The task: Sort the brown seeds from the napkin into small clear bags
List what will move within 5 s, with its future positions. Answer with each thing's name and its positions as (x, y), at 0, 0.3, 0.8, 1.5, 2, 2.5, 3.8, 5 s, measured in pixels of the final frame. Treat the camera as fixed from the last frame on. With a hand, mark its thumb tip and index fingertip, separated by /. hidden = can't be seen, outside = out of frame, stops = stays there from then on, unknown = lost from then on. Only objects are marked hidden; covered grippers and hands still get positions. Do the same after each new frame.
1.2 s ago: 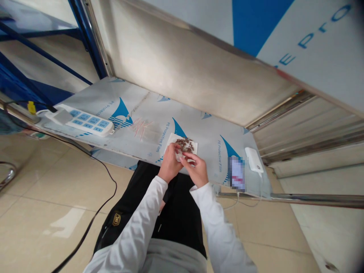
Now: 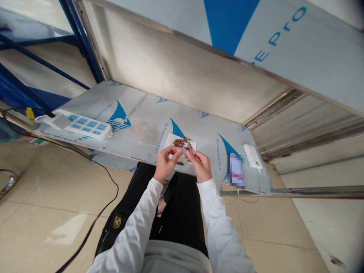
small clear zip bag: (181, 158) (182, 159) (179, 163) (184, 163) (208, 156) stops
small clear zip bag: hidden hidden hidden hidden hidden (170, 152) (181, 166) (174, 162)
left hand: (183, 151)/(182, 153) (183, 153)/(182, 154) (184, 155)/(183, 156) (187, 154)/(184, 165) (139, 137)/(136, 136) (173, 149)/(170, 151) (185, 174)/(187, 159) (186, 162)/(179, 157)
right hand: (187, 152)/(186, 153) (186, 154)/(185, 155) (187, 155)/(183, 156) (194, 159)/(191, 160) (210, 145)/(216, 146) (177, 147)/(176, 146) (180, 169)/(178, 164) (189, 149)/(186, 147)

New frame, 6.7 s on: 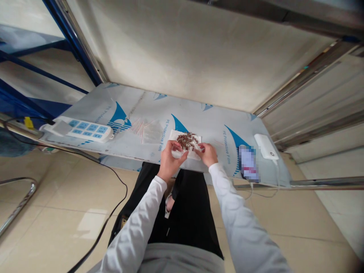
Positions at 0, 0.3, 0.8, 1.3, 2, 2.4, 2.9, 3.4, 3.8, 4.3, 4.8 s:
small clear zip bag: (177, 154) (177, 154) (175, 153) (181, 155) (175, 153) (178, 153) (185, 155) (185, 158) (185, 160) (187, 161) (190, 163)
left hand: (187, 152)/(180, 147) (187, 152)/(180, 147) (185, 152)/(179, 147) (190, 155)/(185, 148) (186, 152)/(179, 147) (187, 153)/(181, 147) (188, 151)/(185, 144) (188, 147)/(187, 149) (187, 146)/(183, 151) (183, 144)/(184, 152) (191, 149)/(189, 152)
right hand: (195, 148)/(197, 145) (193, 149)/(192, 148) (192, 146)/(190, 146) (183, 149)/(183, 147) (188, 151)/(187, 150) (186, 149)/(186, 148) (191, 149)/(190, 147) (188, 149)/(188, 150) (189, 148)/(190, 151) (193, 145)/(190, 151) (192, 147)/(190, 153)

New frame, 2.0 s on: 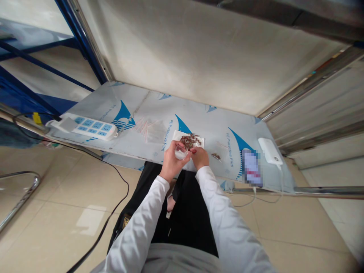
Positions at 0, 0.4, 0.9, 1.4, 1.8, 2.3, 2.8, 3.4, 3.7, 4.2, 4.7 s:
small clear zip bag: (180, 155) (183, 155) (190, 157) (191, 160) (190, 162) (192, 163) (195, 165) (211, 155) (216, 152) stops
small clear zip bag: hidden hidden hidden hidden hidden hidden hidden hidden hidden (147, 133) (180, 151)
left hand: (190, 153)/(183, 148) (191, 155)/(185, 149) (192, 152)/(189, 146) (192, 148)/(191, 151) (191, 147)/(187, 152) (188, 146)/(188, 153) (195, 151)/(193, 154) (165, 141)/(168, 144) (148, 145)/(140, 143) (152, 139)/(149, 138) (180, 155)/(182, 147)
right hand: (191, 152)/(190, 151) (190, 151)/(190, 150) (195, 151)/(194, 149) (193, 150)/(192, 151) (193, 150)/(194, 153) (198, 147)/(194, 153) (196, 149)/(194, 155) (214, 146)/(212, 145) (224, 148)/(232, 145) (207, 160)/(209, 154) (181, 142)/(181, 141)

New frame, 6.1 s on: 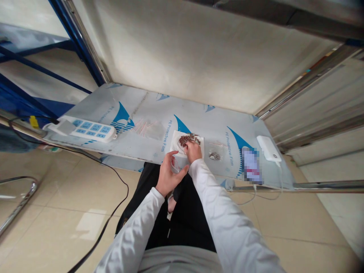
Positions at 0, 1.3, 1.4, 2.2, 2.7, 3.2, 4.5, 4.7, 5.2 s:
small clear zip bag: (179, 163) (192, 155) (190, 154) (191, 156) (185, 153) (184, 153) (193, 149) (195, 154) (194, 154)
left hand: (186, 166)/(178, 153) (198, 156)/(193, 144) (197, 155)/(192, 144) (200, 154)/(194, 146) (195, 151)/(187, 144) (194, 153)/(187, 144) (200, 152)/(192, 137) (192, 142)/(192, 144) (195, 142)/(195, 145)
right hand: (187, 148)/(184, 146) (191, 150)/(186, 149) (189, 150)/(183, 150) (196, 153)/(191, 151) (195, 149)/(192, 146) (196, 145)/(195, 142) (206, 152)/(202, 153) (208, 149)/(206, 149) (202, 145)/(199, 146)

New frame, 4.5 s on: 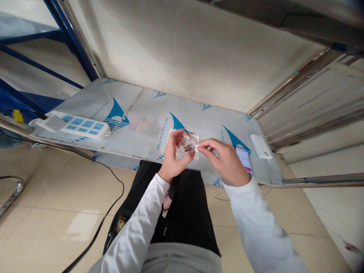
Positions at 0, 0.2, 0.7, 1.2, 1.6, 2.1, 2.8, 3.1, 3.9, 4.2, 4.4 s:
small clear zip bag: (188, 146) (190, 150) (190, 150) (191, 152) (192, 158) (192, 157) (211, 150) stops
small clear zip bag: hidden hidden hidden hidden hidden hidden hidden (138, 126) (132, 124) (132, 125) (145, 132)
left hand: (194, 149)/(187, 134) (187, 139)/(187, 141) (190, 139)/(190, 142) (192, 144)/(191, 145) (196, 149)/(193, 151) (184, 147)/(188, 154) (143, 131)/(141, 131) (144, 127)/(139, 131) (131, 122)/(130, 122) (130, 123)/(129, 121) (149, 129)/(145, 129)
right hand: (200, 149)/(197, 150) (203, 146)/(201, 146) (197, 141)/(194, 143) (196, 146)/(195, 149) (199, 151)/(197, 154) (202, 152)/(199, 152) (214, 150)/(218, 144) (209, 152)/(211, 147) (201, 159)/(200, 156) (199, 160)/(197, 157) (190, 151)/(189, 148)

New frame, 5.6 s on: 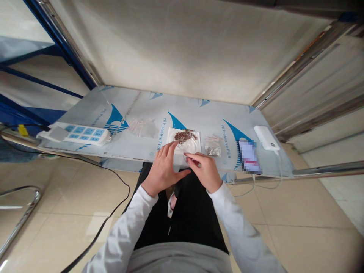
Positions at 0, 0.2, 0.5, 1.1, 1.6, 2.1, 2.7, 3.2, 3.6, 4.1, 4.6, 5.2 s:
small clear zip bag: (180, 159) (182, 159) (184, 160) (169, 163) (174, 160) (181, 149) (187, 149) (182, 151) (176, 151) (180, 151) (173, 149) (170, 150)
left hand: (187, 167)/(183, 147) (189, 168)/(189, 148) (188, 167)/(189, 153) (182, 160)/(173, 156) (187, 162)/(175, 153) (191, 153)/(181, 144) (191, 155)/(188, 142) (192, 154)/(186, 148) (186, 151)/(179, 146) (189, 152)/(182, 145) (182, 149)/(176, 143) (180, 149)/(173, 144)
right hand: (189, 159)/(182, 155) (186, 160)/(180, 157) (184, 163)/(183, 164) (196, 138)/(195, 135) (194, 137)/(192, 136) (194, 136)/(193, 133) (186, 149)/(184, 150) (192, 140)/(190, 140) (195, 139)/(193, 137) (181, 147)/(180, 147) (193, 132)/(190, 131) (187, 130)/(184, 129)

